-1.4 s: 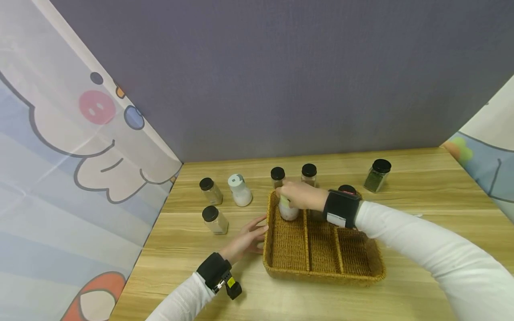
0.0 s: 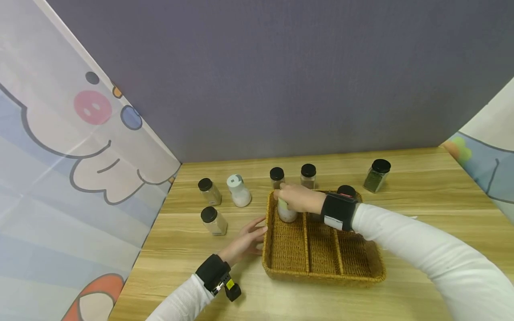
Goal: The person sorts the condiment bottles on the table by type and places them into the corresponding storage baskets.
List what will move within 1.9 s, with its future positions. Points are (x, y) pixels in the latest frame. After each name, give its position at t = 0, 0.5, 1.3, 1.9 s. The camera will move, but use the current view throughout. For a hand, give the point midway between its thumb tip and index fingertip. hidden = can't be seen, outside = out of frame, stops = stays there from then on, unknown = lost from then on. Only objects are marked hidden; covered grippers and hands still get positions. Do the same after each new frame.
right hand: (282, 207) (278, 204) (300, 177) unknown

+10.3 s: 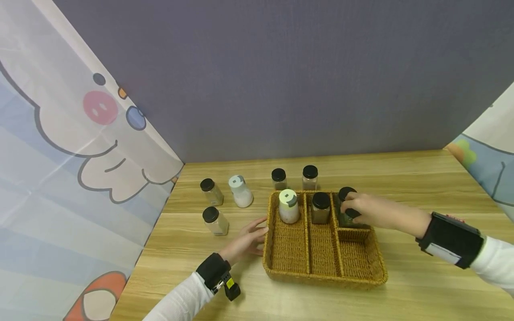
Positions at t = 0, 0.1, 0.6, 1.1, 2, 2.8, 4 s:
right hand: (351, 222) (351, 223) (350, 225) (351, 227) (348, 219) (328, 182) (310, 174)

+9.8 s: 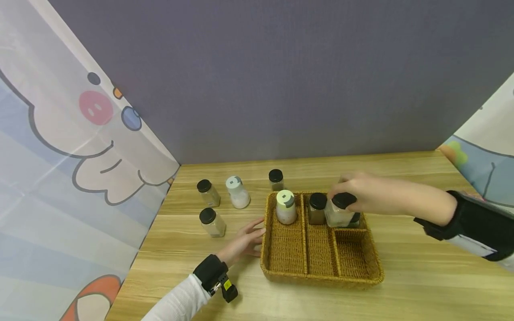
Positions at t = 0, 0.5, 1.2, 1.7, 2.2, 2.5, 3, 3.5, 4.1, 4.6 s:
black-lidded jar of tan spice: (340, 210) (347, 223) (352, 234) (354, 240) (354, 243) (354, 244) stops
right hand: (340, 209) (349, 224) (355, 236) (357, 244) (357, 247) (357, 251) (355, 250) stops

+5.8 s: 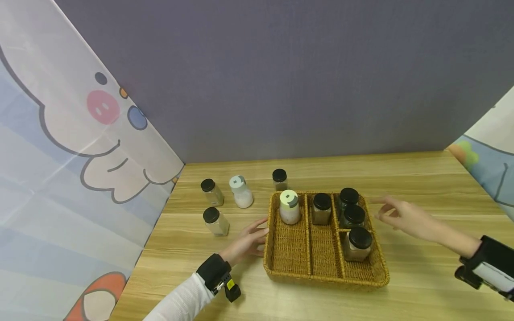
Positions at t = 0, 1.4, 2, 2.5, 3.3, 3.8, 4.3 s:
left hand: (267, 228) (267, 227) (260, 222) (234, 202) (215, 218) (214, 218) (214, 222)
right hand: (379, 210) (378, 226) stops

